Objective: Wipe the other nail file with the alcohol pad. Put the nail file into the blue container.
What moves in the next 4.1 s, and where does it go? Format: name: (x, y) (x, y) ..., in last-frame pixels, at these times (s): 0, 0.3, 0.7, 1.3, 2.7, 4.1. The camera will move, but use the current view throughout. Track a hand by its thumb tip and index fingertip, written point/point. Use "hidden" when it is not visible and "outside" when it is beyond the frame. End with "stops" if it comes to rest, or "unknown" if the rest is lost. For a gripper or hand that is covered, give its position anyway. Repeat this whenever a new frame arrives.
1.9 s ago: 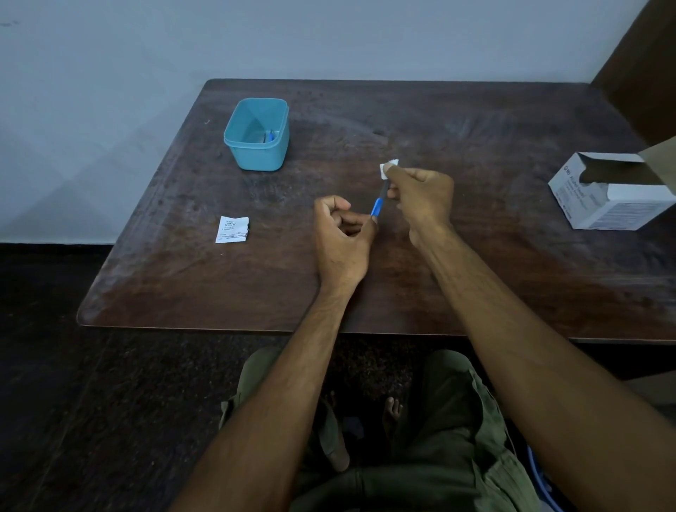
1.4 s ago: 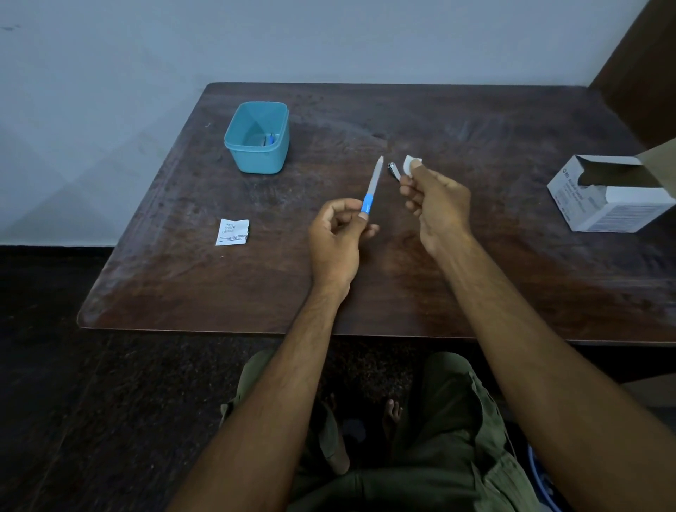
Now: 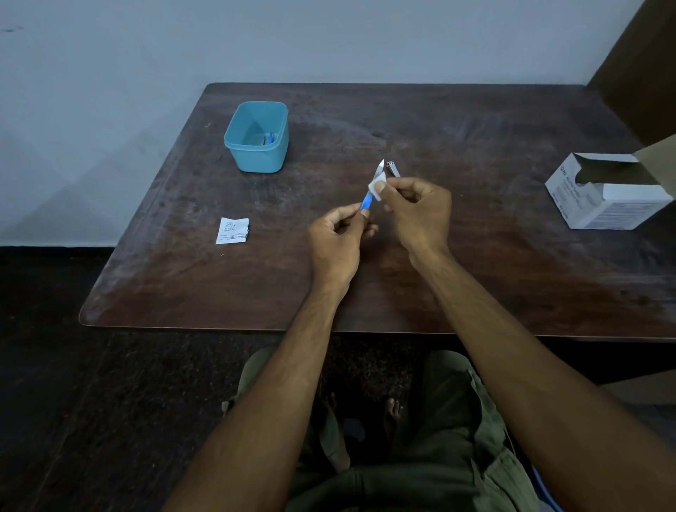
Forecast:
metal nail file with blue handle: (372, 190) (368, 189) (367, 190) (363, 183) (368, 198) (261, 125)
small white alcohol pad: (377, 186) (380, 167) (373, 171) (386, 189) (368, 185) (333, 147)
left hand: (363, 213)/(366, 204) (362, 212)/(363, 204) (363, 213)/(365, 206) (356, 209)/(358, 203) (363, 215)/(368, 208) (254, 128)/(238, 126)
right hand: (378, 183)/(381, 183) (386, 164)/(386, 167) (372, 167)/(374, 173) (387, 185)/(389, 190) (370, 183)/(372, 192) (335, 141)/(337, 147)

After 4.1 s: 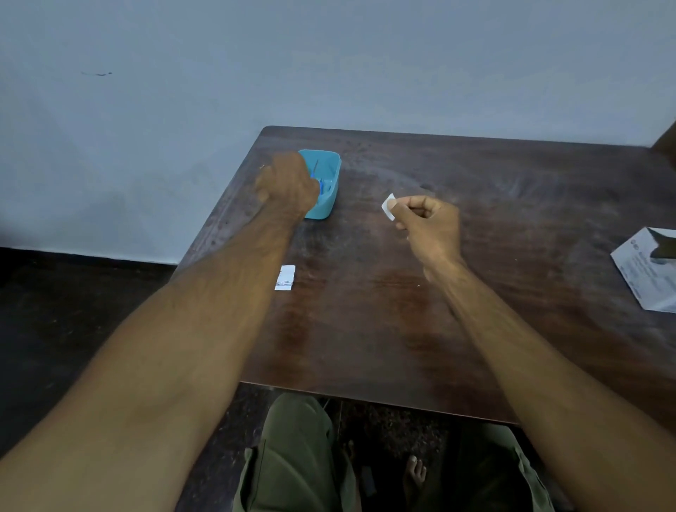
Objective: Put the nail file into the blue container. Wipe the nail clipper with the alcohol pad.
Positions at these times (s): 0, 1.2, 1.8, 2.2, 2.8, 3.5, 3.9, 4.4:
silver nail clipper: (448, 228) (448, 228) (449, 221) (440, 223) (407, 255) (417, 242) (408, 252) (403, 252)
small white alcohol pad: (389, 206) (449, 245) (465, 251) (462, 252) (441, 257) (408, 245) (409, 237) (403, 235)
left hand: (309, 178)/(294, 174) (421, 220)/(409, 221) (442, 220)/(429, 222) (432, 223)/(425, 227) (398, 266)/(403, 249) (404, 258)/(407, 248) (405, 257)/(406, 247) (401, 253)/(396, 244)
right hand: (391, 200)/(394, 206) (451, 236)/(453, 242) (470, 247)/(468, 250) (468, 247)/(465, 251) (446, 254)/(445, 257) (412, 249)/(412, 249) (412, 234)/(413, 242) (408, 238)/(406, 241)

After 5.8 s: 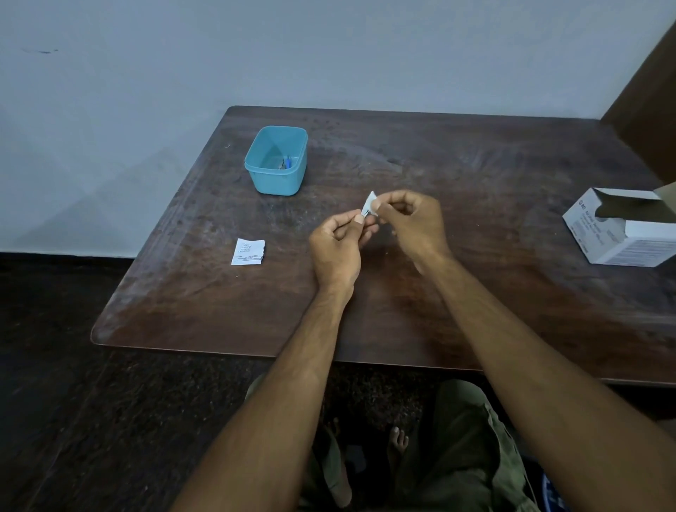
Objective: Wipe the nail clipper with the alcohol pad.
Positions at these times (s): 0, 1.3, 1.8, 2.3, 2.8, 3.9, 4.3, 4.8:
small white alcohol pad: (371, 202) (371, 202) (377, 201) (379, 200) (386, 189) (368, 211) (376, 206) (380, 203)
left hand: (360, 220)/(363, 214) (363, 223)/(367, 216) (368, 225)/(366, 213) (375, 228)/(373, 217) (372, 227)/(371, 216) (362, 225)/(362, 219) stops
right hand: (377, 205)/(375, 206) (374, 201)/(376, 203) (381, 203)/(382, 204) (383, 200)/(384, 205) (387, 184)/(387, 192) (369, 208)/(373, 218) (378, 203)/(377, 213) (382, 199)/(381, 208)

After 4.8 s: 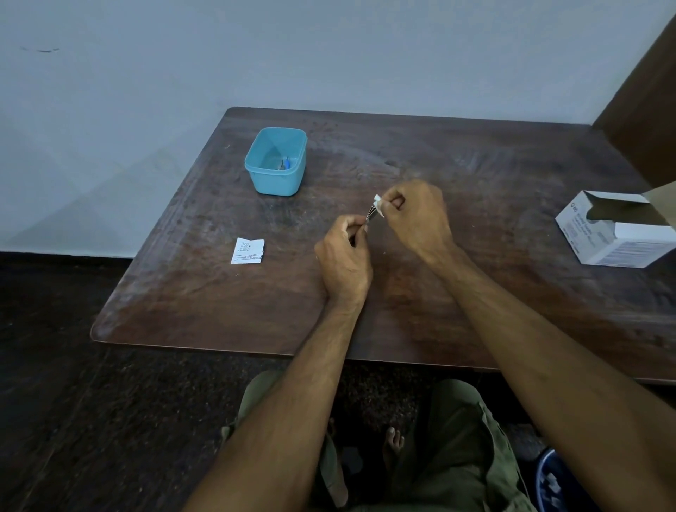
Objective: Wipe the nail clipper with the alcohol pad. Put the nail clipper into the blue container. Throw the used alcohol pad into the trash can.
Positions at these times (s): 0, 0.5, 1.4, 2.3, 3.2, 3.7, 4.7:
silver nail clipper: (371, 214) (363, 223) (372, 211) (273, 144) (279, 158) (282, 166) (282, 166)
small white alcohol pad: (378, 204) (368, 213) (367, 222) (364, 206) (366, 206) (326, 221) (294, 246)
torn white printed pad wrapper: (247, 250) (247, 250) (247, 250) (247, 250) (247, 250) (247, 250) (288, 255)
left hand: (362, 227)/(363, 219) (360, 226)/(356, 225) (371, 230)/(369, 230) (265, 147)/(261, 153) (283, 156)/(260, 149) (239, 209)/(229, 211) (285, 243)/(287, 241)
right hand: (380, 200)/(379, 208) (373, 213)/(371, 220) (371, 220)/(371, 222) (368, 205)/(368, 206) (370, 204)/(369, 205) (326, 218)/(331, 218) (291, 255)/(301, 235)

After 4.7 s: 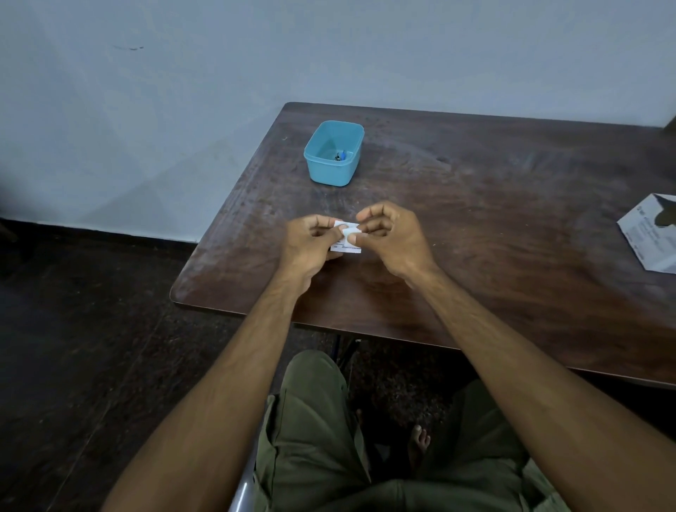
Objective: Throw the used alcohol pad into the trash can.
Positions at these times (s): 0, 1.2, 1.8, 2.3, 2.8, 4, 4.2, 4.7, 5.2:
small white alcohol pad: (351, 231) (407, 244) hidden hidden hidden hidden hidden hidden hidden
torn white printed pad wrapper: (345, 239) (405, 243) (428, 258) (430, 268) (438, 261) (451, 262) (451, 260) (455, 259) (477, 261)
left hand: (341, 228)/(344, 226) (398, 241)/(403, 235) (408, 235)/(421, 250) (424, 264)/(426, 265) (435, 264)/(434, 259) (453, 257)/(452, 262) (453, 257)/(453, 260) (448, 252)/(471, 264) (464, 260)/(479, 266)
right hand: (347, 239)/(358, 221) (407, 246)/(408, 234) (442, 251)/(438, 247) (450, 265)/(431, 257) (443, 261)/(447, 250) (458, 259)/(458, 255) (461, 264)/(456, 260) (455, 268)/(456, 251) (484, 262)/(479, 255)

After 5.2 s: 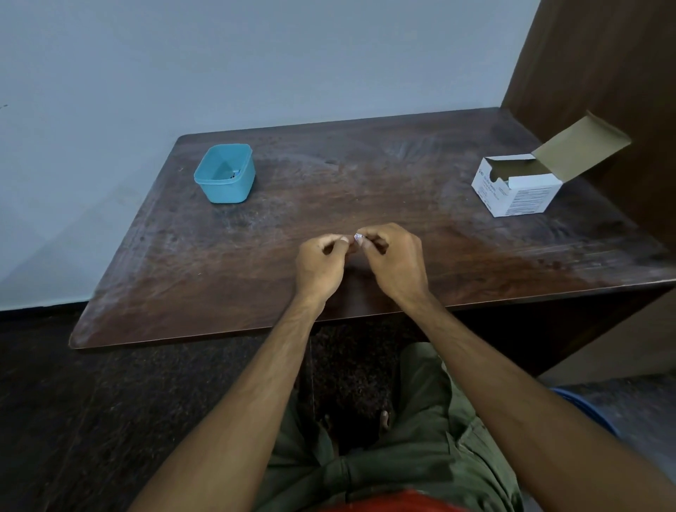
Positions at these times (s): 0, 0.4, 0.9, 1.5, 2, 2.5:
torn white printed pad wrapper: (358, 239) (438, 226) (662, 282) hidden hidden hidden
left hand: (347, 239)/(360, 242) (425, 237)/(422, 217) (619, 303)/(627, 274) (644, 406)/(663, 374) (608, 421)/(629, 391) (594, 424)/(612, 395)
right hand: (363, 238)/(359, 233) (441, 224)/(439, 219) (671, 280)/(672, 273) outside (640, 444)/(632, 435) (625, 445)/(615, 437)

